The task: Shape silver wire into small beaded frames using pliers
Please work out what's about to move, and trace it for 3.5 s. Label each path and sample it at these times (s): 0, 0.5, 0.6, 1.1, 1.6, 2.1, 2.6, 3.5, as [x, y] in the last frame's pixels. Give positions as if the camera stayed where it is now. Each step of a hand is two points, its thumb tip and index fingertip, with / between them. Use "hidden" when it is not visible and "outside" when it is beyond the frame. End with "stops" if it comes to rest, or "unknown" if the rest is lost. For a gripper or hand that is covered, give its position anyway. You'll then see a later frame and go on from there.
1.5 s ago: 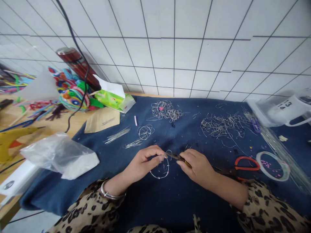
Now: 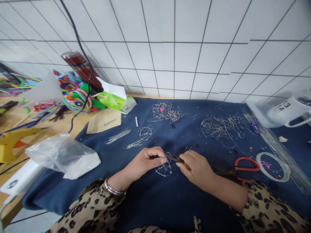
beaded silver wire frame: [164, 166] [164, 163] [165, 162] [163, 156] [163, 154] [164, 153] [164, 154] [163, 158]
left hand: [166, 160]/[167, 162] [165, 160]/[162, 163] [165, 159]/[162, 162] [163, 155]/[164, 157] [161, 154]/[163, 156] [161, 155]/[164, 156] [162, 156]/[165, 157] [163, 159]/[163, 163]

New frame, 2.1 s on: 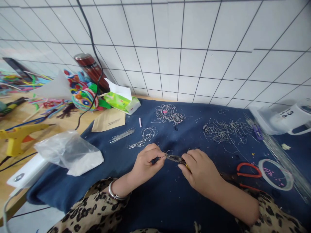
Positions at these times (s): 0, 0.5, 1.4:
left hand: [164, 157]/[167, 158] [165, 158]/[168, 158] [166, 161]/[166, 164]

